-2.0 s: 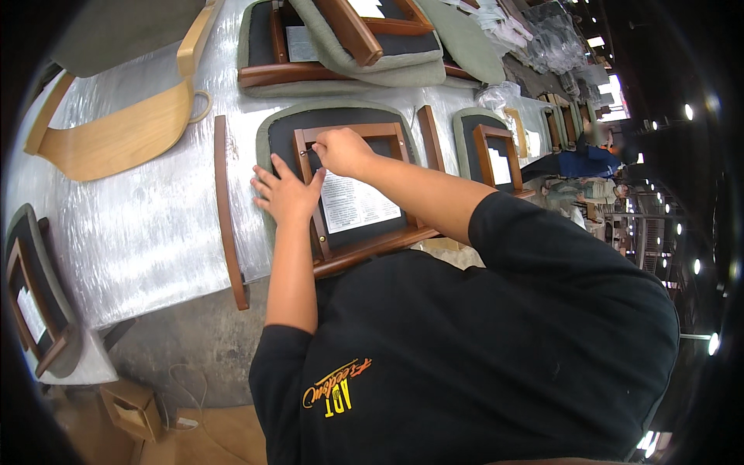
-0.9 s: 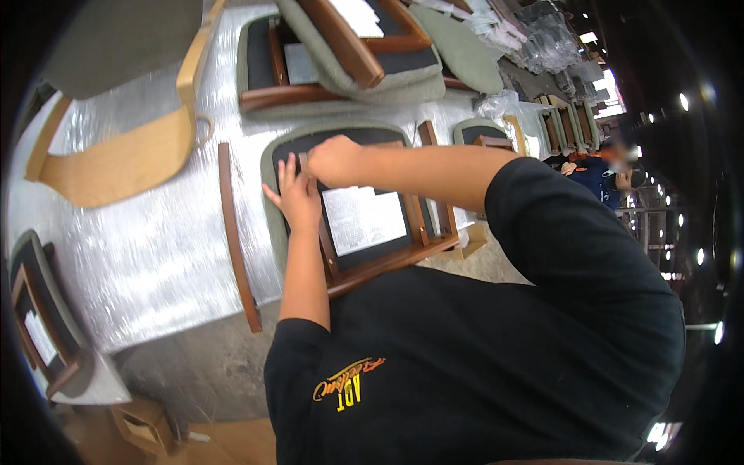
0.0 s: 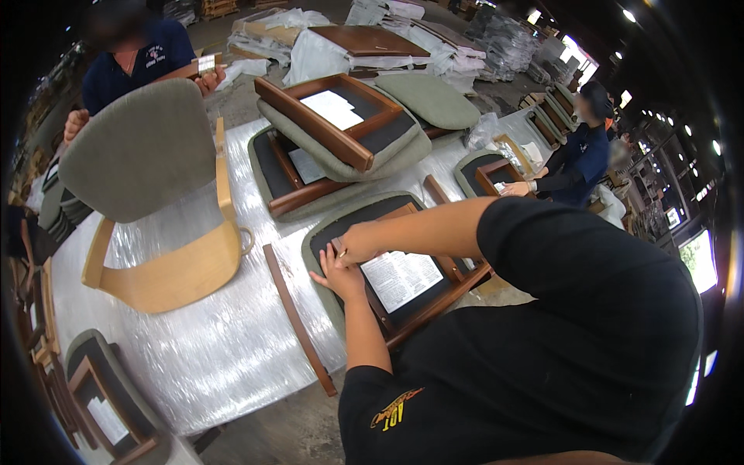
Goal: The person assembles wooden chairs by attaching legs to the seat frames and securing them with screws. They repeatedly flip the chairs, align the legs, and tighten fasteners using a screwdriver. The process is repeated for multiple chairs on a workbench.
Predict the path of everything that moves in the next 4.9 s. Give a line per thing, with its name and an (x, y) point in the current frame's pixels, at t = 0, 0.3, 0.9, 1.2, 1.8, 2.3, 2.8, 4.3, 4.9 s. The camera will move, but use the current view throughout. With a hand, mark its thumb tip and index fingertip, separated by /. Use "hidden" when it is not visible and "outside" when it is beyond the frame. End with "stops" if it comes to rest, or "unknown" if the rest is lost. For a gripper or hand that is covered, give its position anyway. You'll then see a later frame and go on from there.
green padded seat with wooden frame: (389, 270) (389, 270) (384, 280) (377, 281) (382, 278) (391, 271) stops
dark wooden chair leg frame: (295, 323) (295, 323) (295, 323) (295, 323) (295, 323) (291, 337) (293, 366) (306, 380) (304, 379)
dark wooden chair leg frame: (439, 194) (439, 194) (439, 194) (439, 194) (439, 194) (589, 190) (521, 248) (506, 257) (505, 258)
small metal hex key: (341, 253) (338, 252) (448, 223) stops
left hand: (348, 255)/(343, 247) (349, 257)/(341, 246) (334, 218)/(312, 212) (328, 214)/(304, 208) (330, 212)/(311, 204) (332, 352)/(327, 349) (320, 359)/(312, 371) (333, 366)/(318, 356) (335, 372)/(320, 352)
right hand: (354, 262)/(360, 259) (356, 259)/(358, 255) (454, 298)/(466, 312) (456, 299)/(457, 309) (463, 265)/(467, 258) (542, 263)/(547, 257) (480, 267)/(478, 257) stops

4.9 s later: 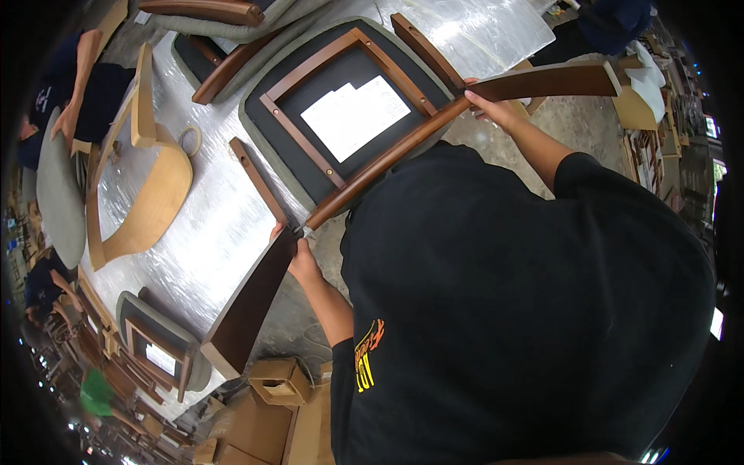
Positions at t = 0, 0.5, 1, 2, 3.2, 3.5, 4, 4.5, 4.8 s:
green padded seat with wooden frame: (346, 114) (346, 114) (346, 114) (344, 112) (503, 14) stops
green padded seat with wooden frame: (215, 12) (215, 12) (215, 12) (215, 12) (315, 83) (319, 116) (347, 148) (348, 128) (348, 128)
dark wooden chair leg frame: (277, 253) (292, 247) (274, 248) (253, 204) stops
dark wooden chair leg frame: (488, 88) (490, 89) (504, 77) (423, 28) stops
small metal hex key: (418, 44) (418, 44) (418, 44) (418, 44) hidden hidden hidden (410, 62) (412, 50)
left hand: (304, 240)/(283, 223) (316, 235)/(297, 215) (284, 236)/(268, 233) (262, 213)/(237, 213) (406, 135)/(372, 148) (314, 204)/(320, 220) (359, 214)/(372, 231) (350, 135)/(355, 151) (404, 114)/(392, 128)
right hand: (467, 92)/(465, 83) (464, 101)/(464, 86) (491, 79)/(491, 76) (391, 92)/(405, 90) outside/(375, 3) (374, 24)/(371, 41) (398, 48)/(405, 44) (410, 69)/(416, 61) (415, 63)/(415, 54)

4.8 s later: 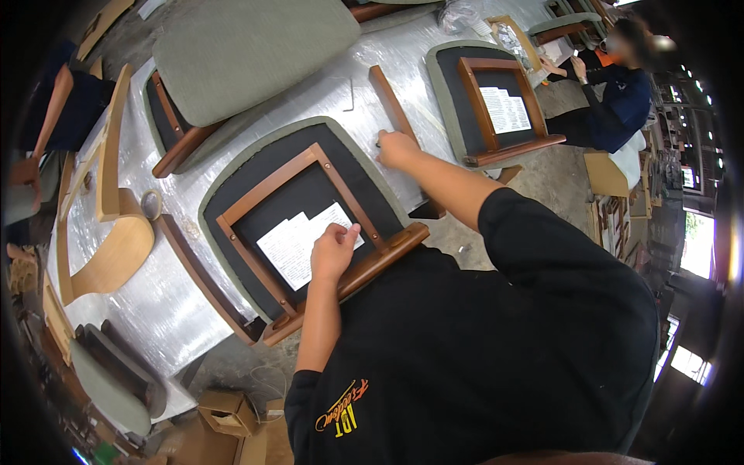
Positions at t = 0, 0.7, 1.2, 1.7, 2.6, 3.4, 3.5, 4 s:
small metal hex key: (379, 144) (338, 150) (325, 161) (333, 155) (235, 230) (227, 243) (218, 249) (221, 245)
left hand: (354, 225)/(343, 233) (340, 198)/(336, 198) (337, 161)/(336, 154) (344, 155)/(344, 148) (252, 229)/(225, 229) (247, 219)/(242, 210) (247, 219)/(241, 210) (247, 228)/(232, 216)
right hand: (380, 156)/(383, 143) (338, 156)/(337, 151) (331, 150)/(348, 166) (341, 156)/(354, 139) (250, 211)/(268, 215) (239, 230)/(252, 216) (231, 234)/(254, 230) (249, 219)/(244, 215)

